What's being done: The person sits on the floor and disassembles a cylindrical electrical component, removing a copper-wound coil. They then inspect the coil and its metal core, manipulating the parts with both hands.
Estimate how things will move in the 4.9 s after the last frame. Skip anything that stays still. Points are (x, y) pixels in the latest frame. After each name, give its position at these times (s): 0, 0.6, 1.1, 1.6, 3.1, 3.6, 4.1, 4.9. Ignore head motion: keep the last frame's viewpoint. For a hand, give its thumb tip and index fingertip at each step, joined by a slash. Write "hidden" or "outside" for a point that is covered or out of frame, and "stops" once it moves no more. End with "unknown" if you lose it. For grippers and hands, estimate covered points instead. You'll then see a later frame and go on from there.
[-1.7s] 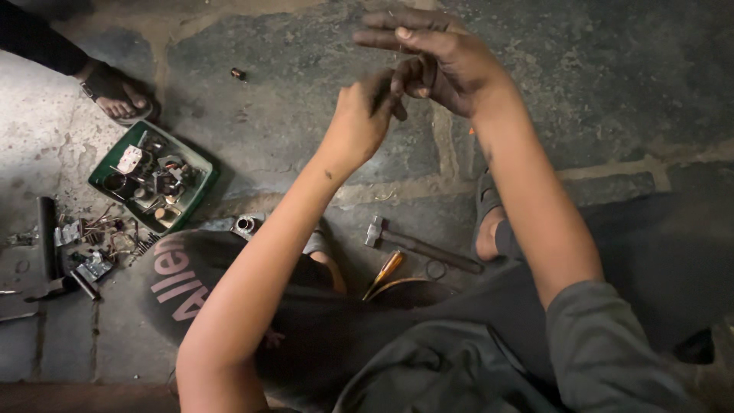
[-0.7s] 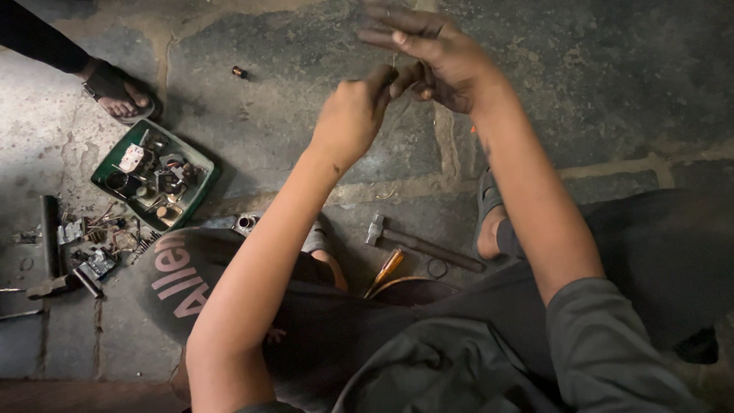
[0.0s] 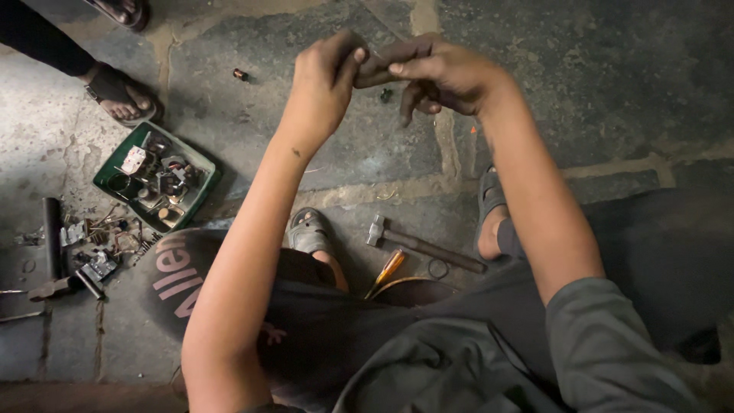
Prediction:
left hand: (359, 52)/(355, 51) (377, 86)/(380, 76) (391, 84)/(394, 72) (385, 87)/(389, 77) (349, 40)/(358, 23) unknown
right hand: (395, 74)/(368, 69) (390, 61)/(379, 61) (401, 48)/(389, 54) (411, 40)/(405, 46) (402, 55)/(362, 28) (450, 64)/(443, 65) (444, 166)/(464, 155) (373, 230)/(417, 195)

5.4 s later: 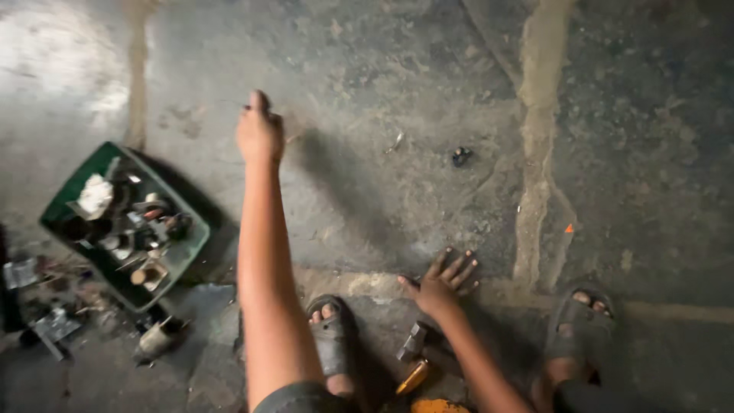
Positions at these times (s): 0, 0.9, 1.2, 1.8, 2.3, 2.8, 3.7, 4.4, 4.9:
left hand: (274, 107)/(270, 91) outside outside outside/(315, 393) outside/(281, 400) outside outside outside outside
right hand: (392, 276)/(451, 239) (532, 352)/(466, 328) (612, 246)/(579, 253) (485, 347)/(477, 243) (356, 405)/(364, 393) (417, 330)/(413, 337) (497, 334)/(472, 322) outside outside

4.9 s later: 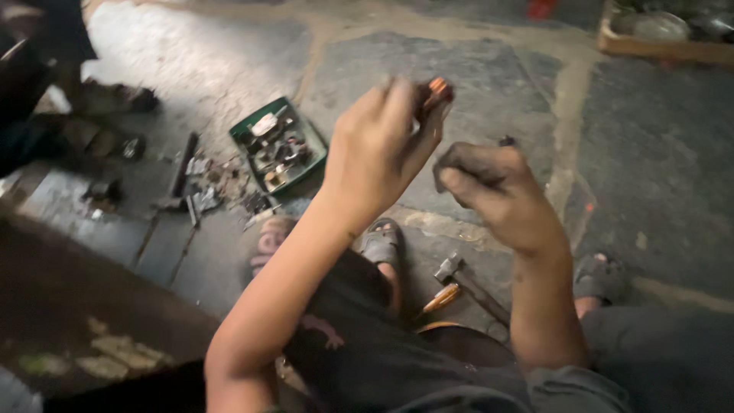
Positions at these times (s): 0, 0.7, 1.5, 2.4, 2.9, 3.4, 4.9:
small copper-wound coil: (436, 92) (467, 118) (429, 176) (330, 107) (383, 124) (423, 130) hidden
left hand: (444, 109)/(429, 97) (457, 141)/(457, 120) (417, 159)/(421, 138) (337, 132)/(328, 124) (371, 142)/(367, 136) (403, 133)/(403, 112) (422, 175)/(424, 151)
right hand: (453, 175)/(454, 181) (500, 153)/(501, 162) (424, 163)/(419, 169) (380, 172)/(389, 185) (390, 167)/(387, 173) (431, 148)/(435, 161) (440, 137)/(443, 148)

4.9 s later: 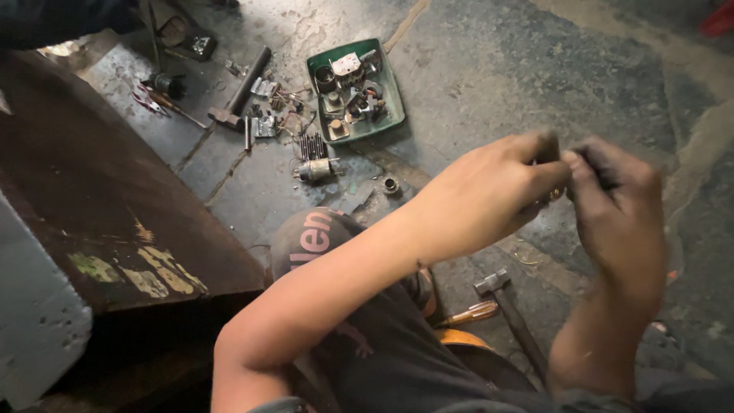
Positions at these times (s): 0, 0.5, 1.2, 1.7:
left hand: (542, 205)/(560, 180) (537, 147)/(532, 123) (494, 175)/(487, 153) (449, 163)/(439, 156)
right hand: (572, 161)/(567, 175) (524, 178)/(524, 190) (513, 163)/(506, 169) (463, 159)/(464, 178)

